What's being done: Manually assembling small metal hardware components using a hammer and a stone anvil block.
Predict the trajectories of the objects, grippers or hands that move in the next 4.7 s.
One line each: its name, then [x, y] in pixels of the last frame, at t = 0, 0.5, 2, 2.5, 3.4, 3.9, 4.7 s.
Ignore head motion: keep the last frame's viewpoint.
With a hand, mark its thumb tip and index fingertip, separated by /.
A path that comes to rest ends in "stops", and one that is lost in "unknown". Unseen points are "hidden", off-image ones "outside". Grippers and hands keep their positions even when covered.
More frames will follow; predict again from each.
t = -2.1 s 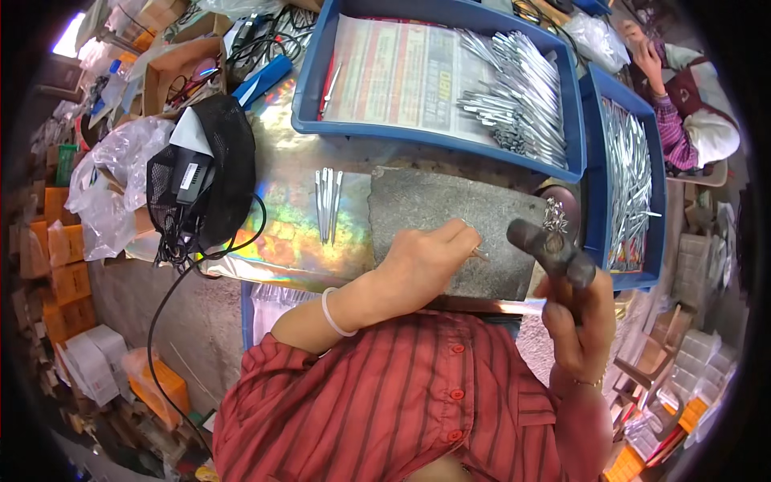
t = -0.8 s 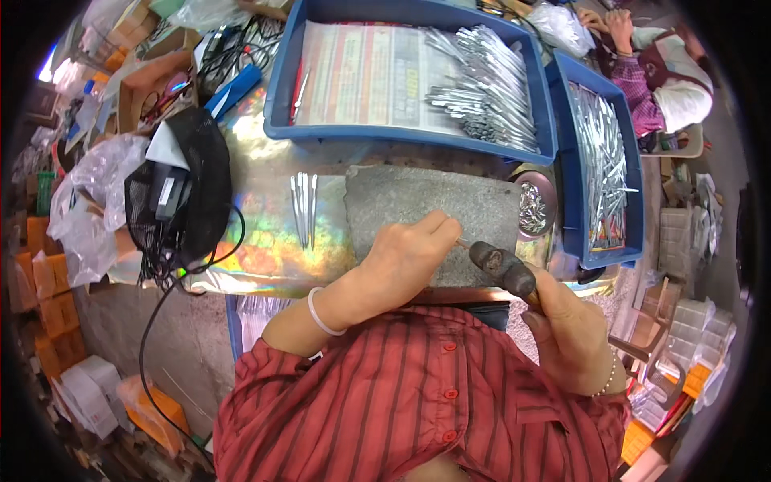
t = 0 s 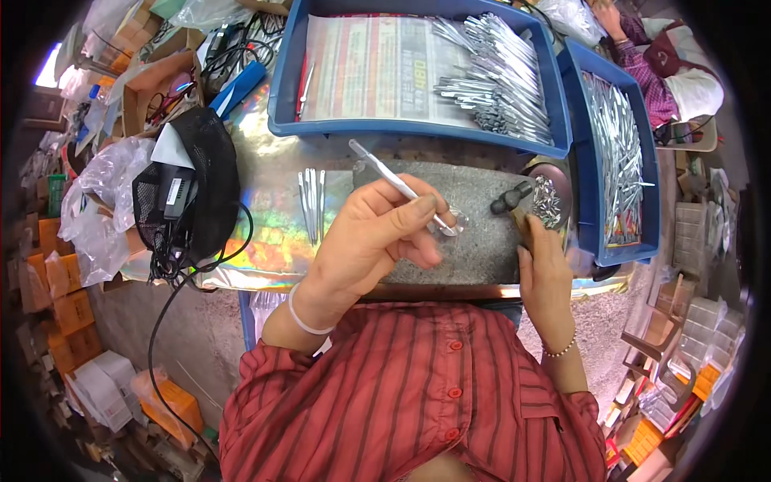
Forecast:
silver metal drawing compass: [398, 183] [427, 184] [490, 246] [492, 251] [490, 266] [501, 275] [494, 277]
left hand: [425, 204]/[437, 206] [455, 209]/[449, 182] [474, 270]/[472, 250] [481, 277]/[475, 263] [514, 237]/[493, 243] [536, 258]/[513, 257] [528, 257]/[505, 260]
right hand: [532, 249]/[537, 219] [566, 235]/[576, 218] [485, 254]/[491, 242] [490, 257]/[495, 251] [508, 206]/[511, 219] [535, 225]/[534, 234] [525, 229]/[520, 237]

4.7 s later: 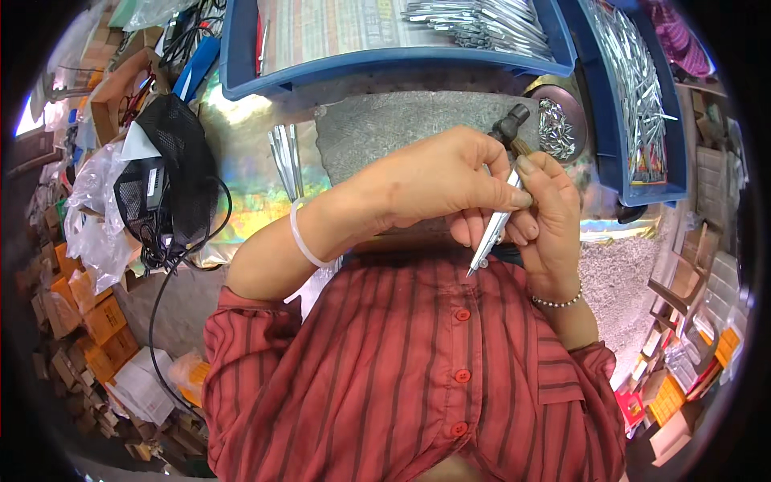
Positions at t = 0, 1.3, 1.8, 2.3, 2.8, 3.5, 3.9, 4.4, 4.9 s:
ball-peen hammer with wooden handle: [519, 145] [519, 145] [530, 146] [529, 162] [526, 184] [523, 189] [521, 190] [515, 187] [510, 189]
silver metal drawing compass: [496, 222] [364, 182] [342, 137] [382, 148] [387, 155] [385, 149] [384, 139] [384, 144] [392, 153]
left hand: [535, 195]/[507, 199] [400, 183]/[396, 179] [378, 160]/[373, 134] [417, 164]/[419, 156] [424, 165]/[426, 164] stops
right hand: [531, 160]/[526, 170] [513, 361]/[511, 327] [543, 171]/[539, 123] [537, 187]/[543, 156] [523, 208]/[526, 182] [519, 214]/[524, 190] [515, 217]/[518, 192] [511, 213]/[515, 187] [510, 215]/[513, 188]

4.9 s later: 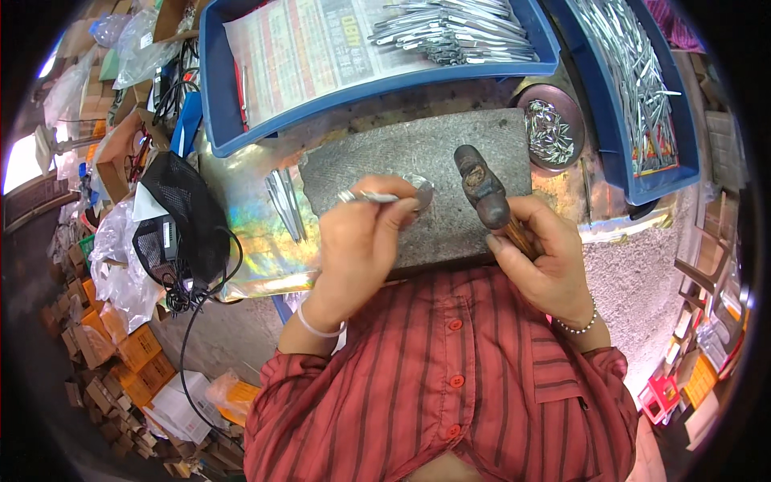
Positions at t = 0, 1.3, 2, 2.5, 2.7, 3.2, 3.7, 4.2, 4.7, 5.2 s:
ball-peen hammer with wooden handle: [496, 214] [493, 177] stops
silver metal drawing compass: [371, 196] [347, 194] [346, 212] [415, 286] [489, 290] [494, 275] [482, 275] [474, 268] [481, 282] [477, 297]
dark metal pliers: [642, 211] [642, 211] [642, 211] [642, 211] [642, 211] [642, 211] [653, 201] [661, 208] [585, 309] [503, 295]
left hand: [405, 203]/[407, 197] [377, 206]/[387, 200] [381, 228]/[392, 217] [437, 283]/[446, 263] [470, 311]/[487, 279] [493, 280]/[503, 279] [479, 285]/[493, 279] [474, 272]/[491, 266] [478, 283]/[488, 283] [472, 300]/[484, 301]
right hand: [497, 243]/[498, 215] [442, 248]/[442, 225] [436, 292]/[445, 286] [488, 261]/[478, 260] [532, 275]/[527, 273] [627, 208]/[650, 206] [642, 200]/[656, 188] [650, 218]/[652, 221] [574, 341]/[561, 314] [506, 333]/[495, 318]

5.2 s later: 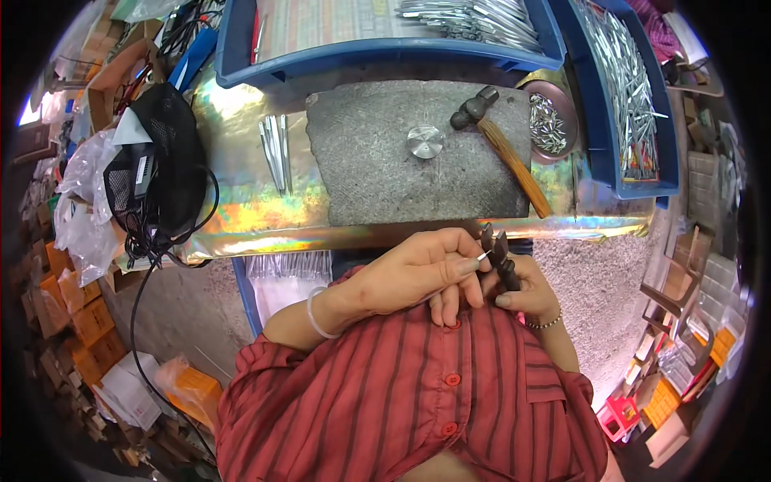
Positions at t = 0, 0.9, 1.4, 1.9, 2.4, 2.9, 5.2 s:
silver metal drawing compass: [475, 260] [428, 270] [421, 251] hidden hidden hidden hidden
dark metal pliers: [501, 260] [479, 254] [448, 260] [430, 275] [430, 269] [427, 277] [398, 267]
left hand: [471, 261]/[480, 267] [454, 243]/[464, 257] [423, 254]/[419, 252] [406, 274]/[413, 284] [406, 269]/[406, 262] [403, 275]/[420, 276] [337, 265]/[338, 268]
right hand: [498, 307]/[484, 293] [469, 278]/[475, 253] [449, 277]/[452, 259] [443, 288]/[443, 271] [441, 286]/[440, 265] [440, 287]/[439, 273] [414, 295]/[399, 244]

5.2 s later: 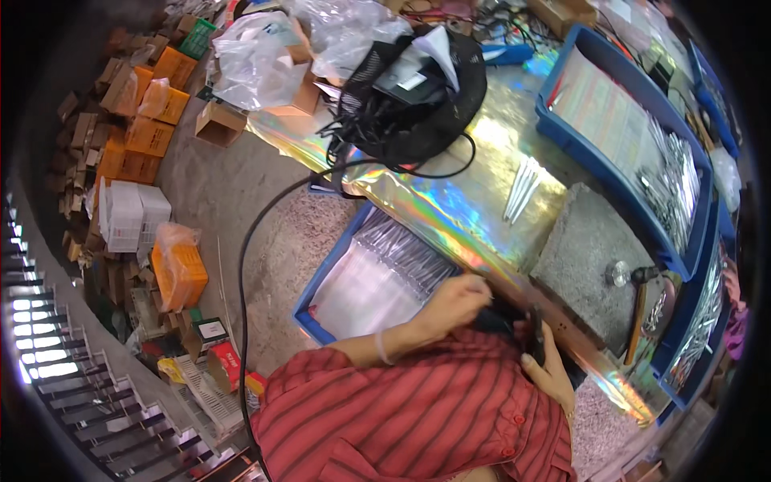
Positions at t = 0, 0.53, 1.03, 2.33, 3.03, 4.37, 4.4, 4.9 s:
ball-peen hammer with wooden handle: [640, 304] [640, 304] [640, 304] [640, 304] [666, 345] [667, 319] stops
silver metal drawing compass: hidden [333, 122] hidden [570, 237] [594, 235] [589, 221] stops
dark metal pliers: [535, 335] [566, 345] [590, 365] hidden hidden hidden hidden hidden
left hand: [486, 299]/[485, 302] [338, 131]/[335, 131] [318, 148]/[318, 147] [584, 263]/[582, 268] [601, 255]/[600, 260] [597, 260]/[598, 259] stops
right hand: [520, 362]/[532, 319] [547, 366]/[562, 330] [571, 379]/[591, 352] [659, 382]/[671, 375] [649, 345]/[657, 341] [659, 321]/[661, 327] [659, 321]/[660, 327] [660, 315]/[664, 320]

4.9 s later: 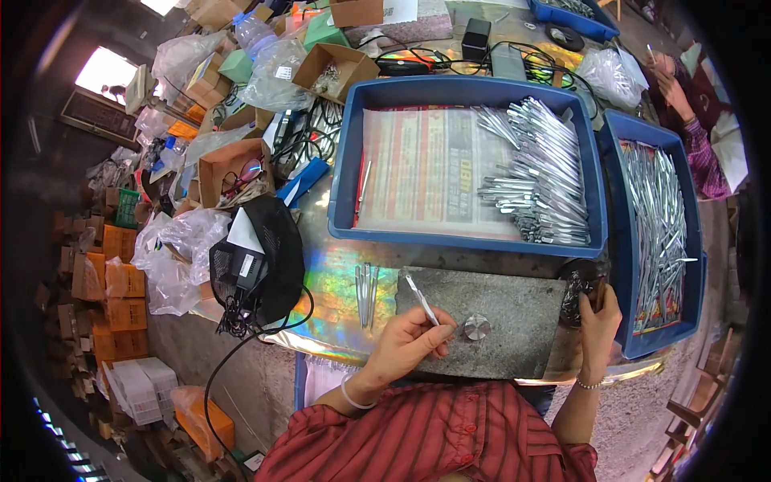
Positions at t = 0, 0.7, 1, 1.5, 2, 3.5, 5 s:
ball-peen hammer with wooden handle: [600, 293] [605, 288] [614, 292] [519, 339] [547, 321] hidden [532, 334]
silver metal drawing compass: [424, 302] [421, 304] [419, 304] [490, 360] [485, 357] [462, 328] [433, 324]
left hand: [444, 330]/[450, 324] [441, 332]/[448, 327] [439, 331]/[445, 324] [485, 361]/[500, 341] [488, 368]/[498, 352] [469, 340]/[477, 336] [461, 331]/[462, 326]
right hand: [590, 295]/[598, 295] [594, 295]/[598, 301] [596, 297]/[597, 299] [503, 361]/[509, 355] [518, 341]/[521, 337] unknown

